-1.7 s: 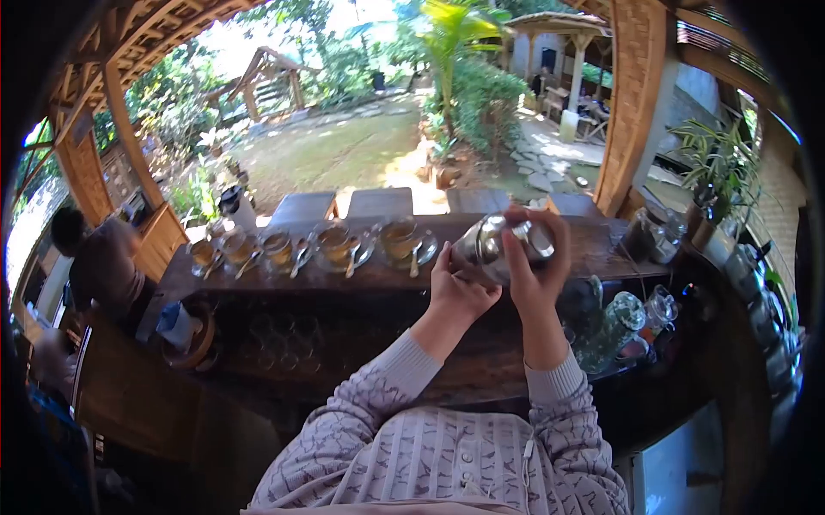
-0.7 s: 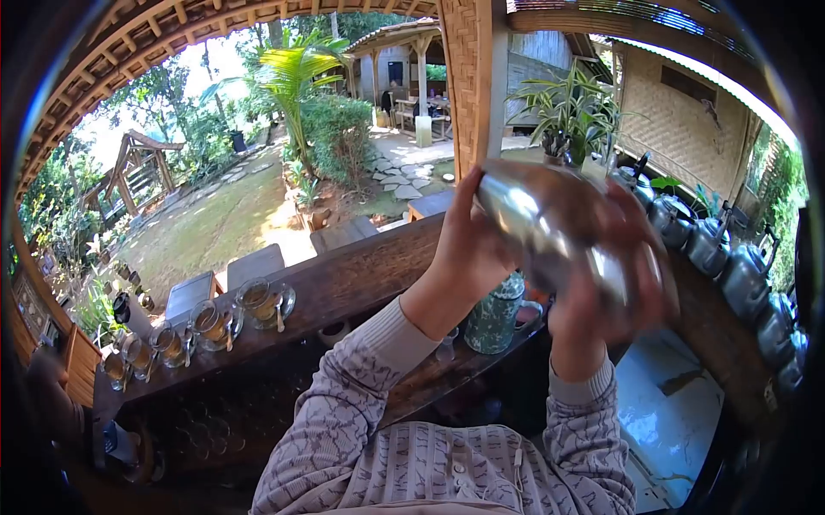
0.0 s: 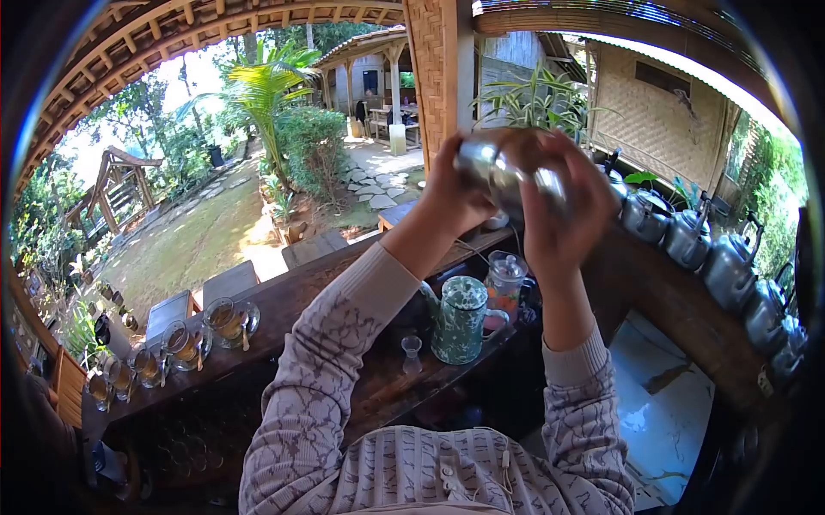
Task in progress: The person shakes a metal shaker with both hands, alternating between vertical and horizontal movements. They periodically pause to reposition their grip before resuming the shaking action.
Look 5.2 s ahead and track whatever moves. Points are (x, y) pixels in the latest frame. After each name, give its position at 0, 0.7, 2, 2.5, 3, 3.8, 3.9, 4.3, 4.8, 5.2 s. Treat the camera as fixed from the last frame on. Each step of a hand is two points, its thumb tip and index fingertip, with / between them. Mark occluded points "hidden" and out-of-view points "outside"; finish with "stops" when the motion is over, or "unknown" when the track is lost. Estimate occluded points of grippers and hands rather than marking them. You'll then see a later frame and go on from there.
stainless steel cocktail shaker: (513, 174) (576, 256) (478, 212) (349, 269) (234, 334) (178, 383) (169, 388) (168, 402) (183, 388) (229, 315)
left hand: (451, 129)/(498, 145) (456, 154)/(537, 156) (416, 183)/(464, 176) (322, 246)/(339, 225) (229, 284)/(268, 263) (173, 374)/(196, 346) (157, 372)/(180, 341) (162, 397)/(166, 375) (167, 378)/(181, 352) (208, 307)/(223, 291)
right hand: (516, 185)/(572, 153) (573, 261)/(636, 220) (464, 223)/(513, 194) (318, 328)/(299, 342) (222, 415)/(200, 422) (172, 407)/(157, 392) (178, 436)/(161, 432) (164, 422)/(149, 401) (180, 416)/(156, 405) (223, 361)/(209, 334)

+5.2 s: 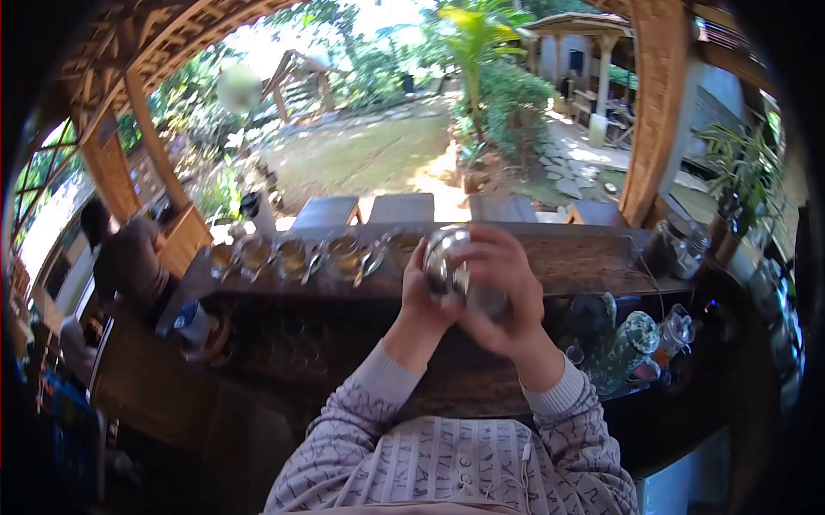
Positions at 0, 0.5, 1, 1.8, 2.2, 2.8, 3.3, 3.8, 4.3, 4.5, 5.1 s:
stainless steel cocktail shaker: (459, 268) (604, 262) (648, 277) (727, 238) (744, 246) (759, 261) (741, 295) (689, 359) (721, 401) (724, 215) (719, 270)
left hand: (418, 240)/(449, 233) (542, 191)/(588, 196) (591, 178)/(647, 200) (676, 190)/(704, 222) (708, 171)/(730, 191) (707, 169)/(736, 199) (694, 163)/(734, 196) (656, 130)/(740, 187) (692, 153)/(761, 168) (663, 178)/(690, 212) (669, 190)/(708, 217)
right hand: (444, 323)/(453, 293) (589, 327)/(632, 283) (621, 361)/(645, 382) (751, 266)/(783, 246) (745, 280)/(785, 257) unknown

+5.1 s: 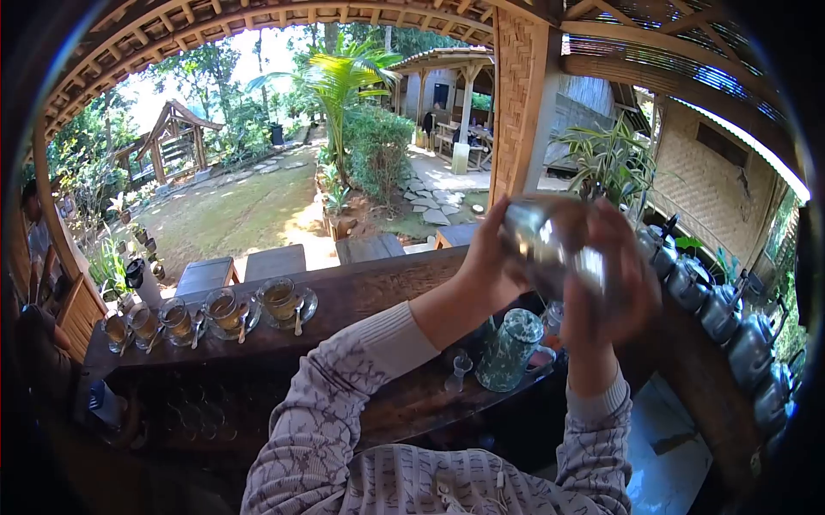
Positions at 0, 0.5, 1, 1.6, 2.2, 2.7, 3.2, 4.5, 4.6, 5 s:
stainless steel cocktail shaker: (557, 245) (566, 271) (506, 296) (360, 354) (260, 336) (216, 345) (189, 348) (292, 336) (325, 311) (412, 304)
left hand: (501, 194)/(546, 207) (508, 187)/(561, 203) (458, 213)/(526, 227) (311, 254)/(405, 247) (250, 311)/(286, 297) (221, 355)/(243, 330) (202, 347)/(211, 332) (251, 299)/(296, 285) (300, 308)/(328, 297) (368, 272)/(413, 272)
right hand: (556, 272)/(606, 213) (543, 294)/(577, 310) (493, 371)/(529, 350) (353, 447)/(352, 472) (256, 403)/(241, 397) (204, 386)/(191, 372) (172, 384)/(159, 361) (298, 405)/(312, 402) (318, 334)/(334, 300) (410, 354)/(437, 345)

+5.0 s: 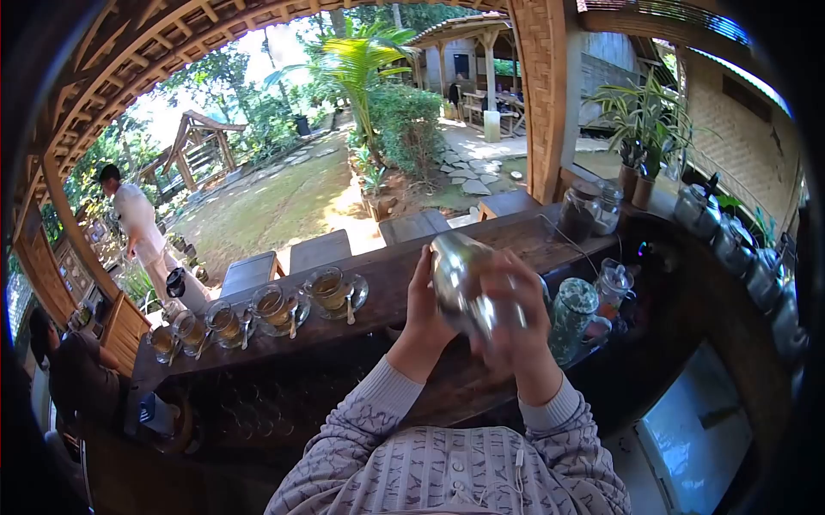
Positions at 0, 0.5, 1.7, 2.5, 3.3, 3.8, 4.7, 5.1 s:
stainless steel cocktail shaker: (472, 286) (573, 244) (693, 274) (487, 290) (317, 322) (244, 371) (241, 384) (297, 319)
left hand: (420, 254)/(468, 250) (523, 209)/(565, 214) (626, 179)/(669, 186) (441, 211)/(505, 205) (309, 314)/(336, 298) (238, 354)/(256, 335) (233, 371)/(247, 350) (271, 316)/(294, 295)
right hand: (476, 342)/(506, 332) (575, 286)/(618, 257) (689, 275)/(731, 253) (464, 339)/(484, 356) (288, 360)/(281, 343) (237, 417)/(220, 409) (244, 429)/(228, 415) (300, 351)/(294, 326)

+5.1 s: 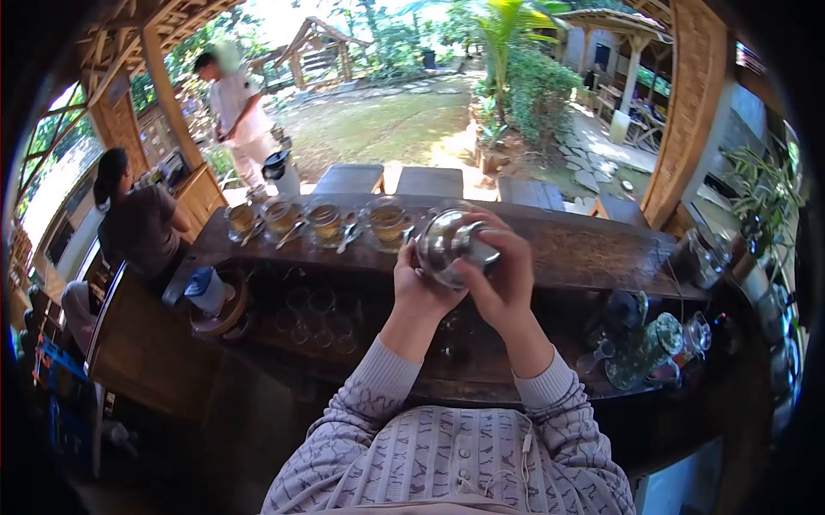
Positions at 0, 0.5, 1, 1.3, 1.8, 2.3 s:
stainless steel cocktail shaker: (454, 247) (634, 253) (721, 276) (766, 308) (778, 278) (774, 269)
left hand: (409, 232)/(446, 220) (573, 238)/(602, 247) (675, 235)/(696, 250) (740, 223)/(757, 251) (751, 224)/(764, 246) (737, 219)/(754, 242)
right hand: (455, 286)/(477, 259) (644, 284)/(684, 262) (726, 294)/(765, 292) unknown

